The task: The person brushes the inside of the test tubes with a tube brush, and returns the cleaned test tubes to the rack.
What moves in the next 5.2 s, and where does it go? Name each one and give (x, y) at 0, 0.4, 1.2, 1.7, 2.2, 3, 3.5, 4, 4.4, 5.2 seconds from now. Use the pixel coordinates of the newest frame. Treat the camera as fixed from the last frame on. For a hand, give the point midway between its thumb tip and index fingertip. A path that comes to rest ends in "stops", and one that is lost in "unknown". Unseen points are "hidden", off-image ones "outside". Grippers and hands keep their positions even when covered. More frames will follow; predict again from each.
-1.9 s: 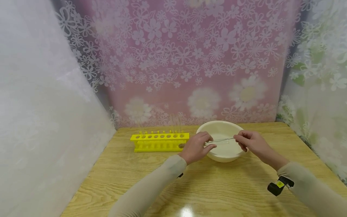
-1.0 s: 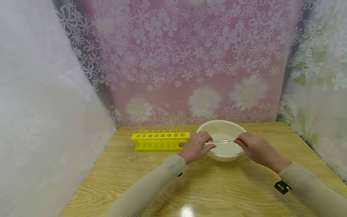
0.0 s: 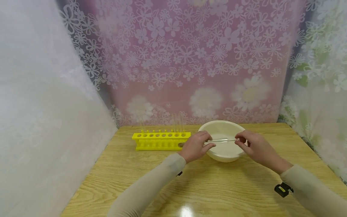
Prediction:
right hand: (238, 142) (241, 144) (241, 142) (238, 142) (239, 147) (242, 143) (238, 147) (241, 147) (244, 146) (237, 147)

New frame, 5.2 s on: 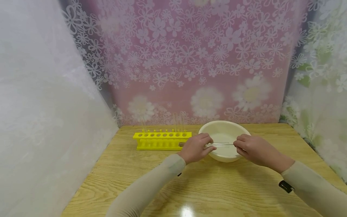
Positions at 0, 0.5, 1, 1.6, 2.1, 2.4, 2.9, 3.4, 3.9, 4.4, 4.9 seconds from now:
wire tube brush: (213, 144) (213, 144) (214, 145) (232, 142) (237, 142) (239, 142) (236, 141) (219, 143) (210, 144) (226, 142) (238, 139)
clear glass test tube: (204, 145) (204, 144) (204, 145) (195, 145) (196, 145) (196, 145) (196, 144) (202, 145) (202, 145) (194, 144) (194, 144)
left hand: (218, 147) (217, 146) (218, 147) (206, 146) (208, 146) (209, 147) (208, 145) (215, 147) (216, 147) (207, 145) (205, 145)
right hand: (238, 147) (239, 148) (241, 148) (261, 143) (266, 142) (269, 141) (266, 141) (244, 143) (234, 145) (252, 141) (267, 138)

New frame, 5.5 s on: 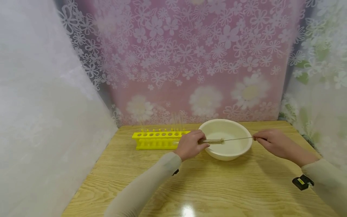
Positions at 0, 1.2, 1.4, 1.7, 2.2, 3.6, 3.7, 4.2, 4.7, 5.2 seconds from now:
wire tube brush: (228, 140) (209, 143) (211, 143) (228, 140) (241, 137) (258, 135) (259, 136) (258, 136) stops
clear glass test tube: (197, 142) (201, 144) (201, 143) (194, 144) (192, 143) (190, 136) stops
left hand: (210, 144) (214, 145) (214, 144) (205, 145) (204, 145) (204, 137) (204, 137) (204, 136) stops
right hand: (256, 138) (235, 143) (238, 141) (255, 136) (271, 133) (292, 131) (291, 131) stops

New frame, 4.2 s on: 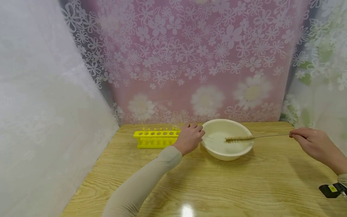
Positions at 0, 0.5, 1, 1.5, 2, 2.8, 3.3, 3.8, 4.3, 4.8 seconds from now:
wire tube brush: (259, 137) (259, 138) (260, 139) (258, 140) (257, 141) (255, 140) (255, 140) (255, 140) (255, 140) (252, 141)
clear glass test tube: (192, 134) (193, 134) (193, 134) (189, 132) (184, 133) (158, 127) (148, 121) (148, 120) (149, 125) (150, 128)
left hand: (206, 136) (206, 136) (208, 136) (205, 131) (196, 127) (171, 120) (156, 114) (155, 115) (154, 121) (155, 124)
right hand: (292, 133) (292, 133) (291, 134) (289, 135) (287, 135) (284, 134) (284, 134) (285, 135) (284, 134) (278, 135)

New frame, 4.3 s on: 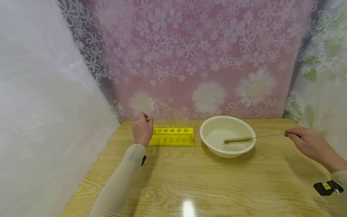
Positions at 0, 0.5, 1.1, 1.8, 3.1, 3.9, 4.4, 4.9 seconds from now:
wire tube brush: (258, 137) (254, 139) (251, 139) (251, 138) (254, 131) stops
clear glass test tube: (179, 124) (179, 124) (179, 124) (179, 124) (178, 124) (176, 117) (174, 111) (188, 122)
left hand: (154, 118) (155, 121) (157, 124) (178, 124) (183, 120) (181, 115) (182, 108) (200, 117)
right hand: (287, 132) (281, 133) (277, 133) (277, 132) (284, 124) (285, 123) stops

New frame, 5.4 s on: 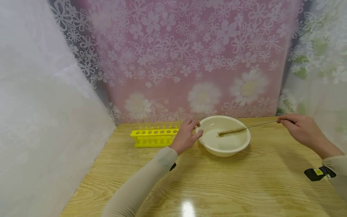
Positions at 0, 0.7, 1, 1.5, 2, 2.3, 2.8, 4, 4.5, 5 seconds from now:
wire tube brush: (251, 127) (253, 124) (251, 126) (249, 128) (240, 129) (236, 129) (232, 130) (217, 133) (209, 135) (209, 134)
clear glass test tube: (194, 130) (195, 134) (196, 135) (195, 135) (197, 134) (197, 133) (196, 133) (202, 135) stops
left hand: (205, 129) (206, 134) (207, 134) (207, 135) (209, 135) (209, 135) (208, 135) (213, 137) stops
right hand: (281, 119) (284, 119) (282, 120) (278, 123) (268, 124) (264, 124) (261, 126) (242, 130) (232, 133) (233, 131)

